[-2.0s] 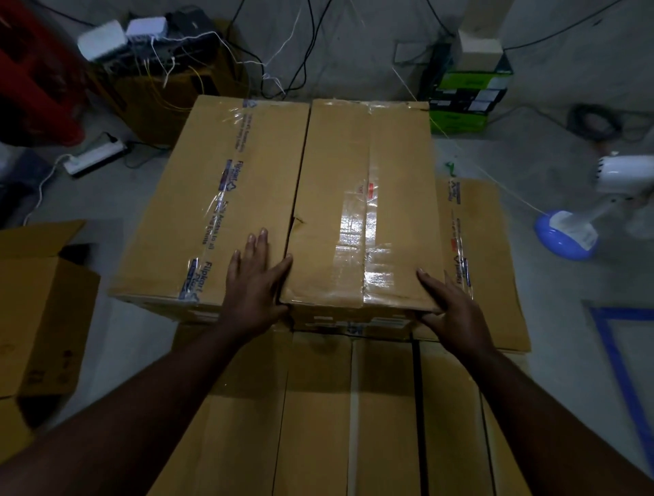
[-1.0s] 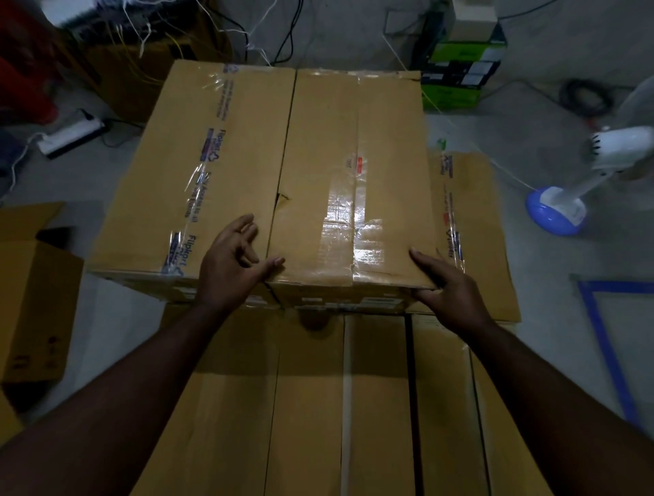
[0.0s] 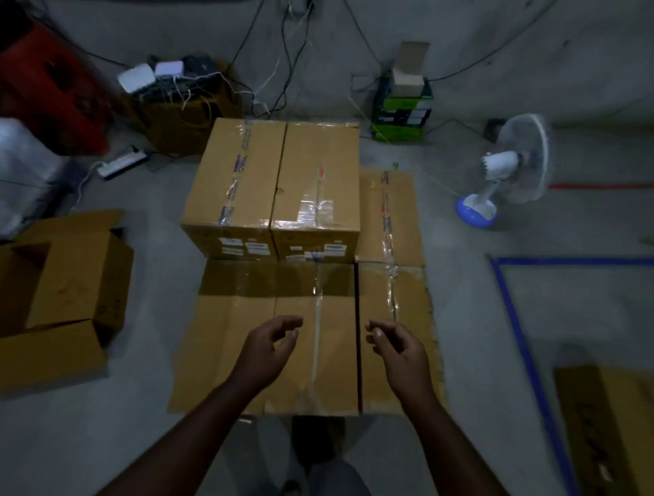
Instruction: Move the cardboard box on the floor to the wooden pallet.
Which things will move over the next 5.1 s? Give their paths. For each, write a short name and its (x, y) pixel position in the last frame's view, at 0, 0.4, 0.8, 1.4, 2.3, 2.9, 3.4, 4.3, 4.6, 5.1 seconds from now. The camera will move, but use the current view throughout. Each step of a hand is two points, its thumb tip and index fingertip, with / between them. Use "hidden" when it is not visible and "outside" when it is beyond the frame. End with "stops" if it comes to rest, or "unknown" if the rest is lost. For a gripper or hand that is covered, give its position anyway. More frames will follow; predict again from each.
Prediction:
cardboard box with blue printed tape: (608, 430) (608, 430) (608, 430) (608, 430) (610, 429) (631, 432) outside (552, 418) (506, 349) (453, 254)
left hand: (294, 332)/(303, 320) outside/(382, 486) outside outside outside/(645, 483) outside outside outside (638, 424)/(545, 390) (483, 259)/(455, 246)
right hand: (377, 332)/(370, 324) outside outside outside outside outside outside outside outside (586, 253)/(581, 237)

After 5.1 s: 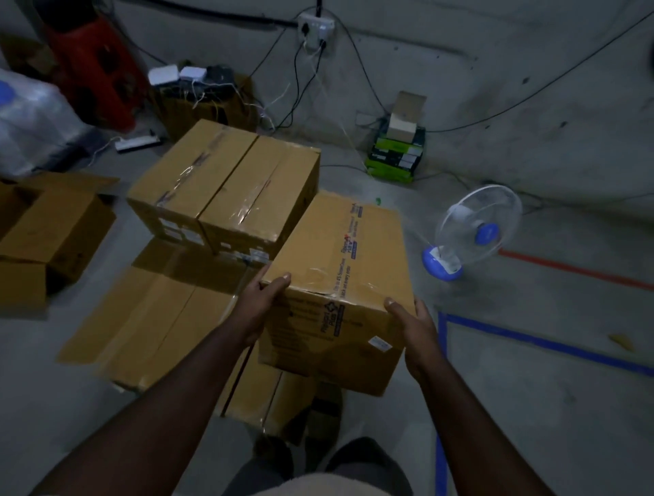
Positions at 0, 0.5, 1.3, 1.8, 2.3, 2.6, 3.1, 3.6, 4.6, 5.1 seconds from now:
cardboard box with blue printed tape: (339, 284) (337, 217) (332, 226) (333, 227) (334, 223) (325, 225) stops
left hand: (289, 279)/(283, 264) (306, 211)/(298, 207) (295, 238)/(282, 224) (293, 241)/(281, 223) (298, 231)/(287, 220) (288, 244)/(283, 231) (344, 353)/(347, 340) outside unknown
right hand: (388, 300)/(407, 288) (372, 217)/(385, 211) (355, 253)/(363, 242) (349, 256)/(365, 239) (346, 238)/(360, 227) (337, 232)/(340, 229) (403, 361)/(401, 354) outside unknown

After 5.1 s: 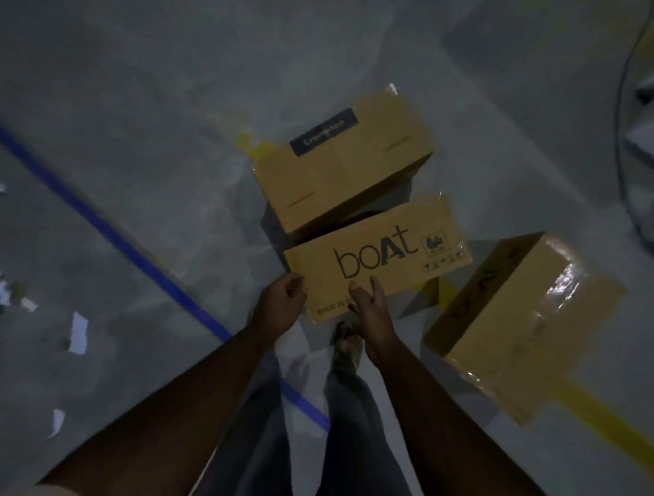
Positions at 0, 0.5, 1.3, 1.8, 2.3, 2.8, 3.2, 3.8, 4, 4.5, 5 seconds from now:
boAt cardboard box with printed tape: (378, 258) (387, 257) (388, 283) (404, 317) outside outside outside outside outside outside outside
left hand: (303, 293)/(300, 280) (321, 259)/(307, 246) (342, 272)/(328, 265) (343, 298)/(338, 283) outside outside unknown
right hand: (350, 288)/(370, 277) (324, 268)/(345, 275) (355, 313)/(384, 331) (437, 416)/(457, 384) outside outside unknown

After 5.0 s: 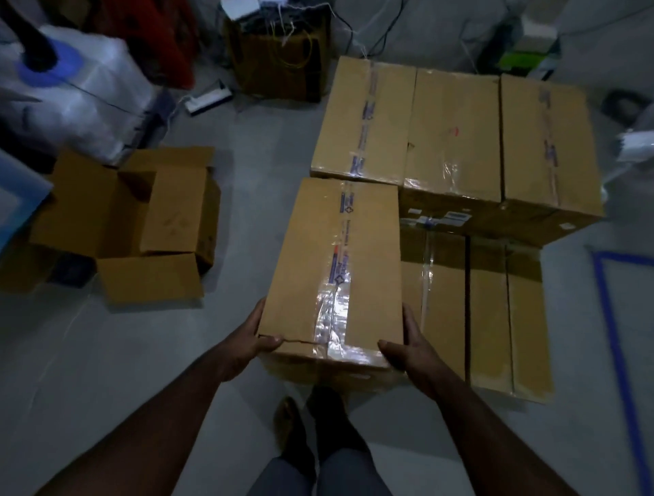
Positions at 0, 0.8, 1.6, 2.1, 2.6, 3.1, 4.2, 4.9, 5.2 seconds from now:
left hand: (285, 342)/(278, 299) (290, 327)/(280, 298) (293, 330)/(281, 295) (287, 324)/(270, 293) (339, 404)/(350, 394) outside outside outside outside
right hand: (379, 346)/(397, 301) (369, 343)/(394, 311) (359, 345)/(395, 312) (358, 347)/(394, 322) (426, 465)/(435, 444) outside outside unknown

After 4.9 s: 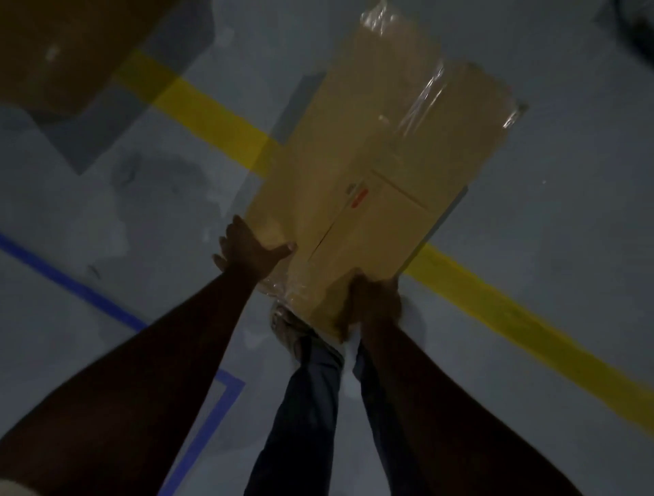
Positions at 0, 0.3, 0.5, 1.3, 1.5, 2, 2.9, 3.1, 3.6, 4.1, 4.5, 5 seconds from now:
cardboard box with clear tape and barcode labels: (373, 179) (374, 172) (331, 194) hidden hidden hidden outside outside outside outside outside outside
left hand: (300, 241)/(237, 220) (280, 248)/(248, 231) (220, 253)/(197, 259) unknown

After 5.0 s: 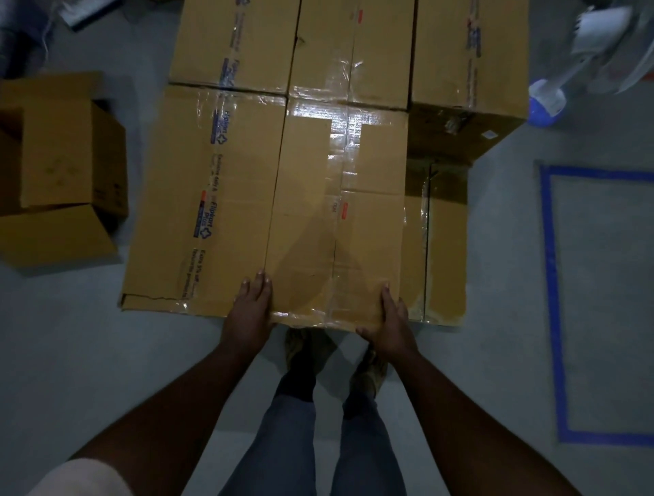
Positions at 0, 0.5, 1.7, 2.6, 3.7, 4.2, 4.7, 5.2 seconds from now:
left hand: (273, 327)/(266, 282) (295, 315)/(291, 282) outside outside outside outside outside outside
right hand: (355, 330)/(386, 282) (370, 325)/(380, 307) outside outside outside outside outside outside

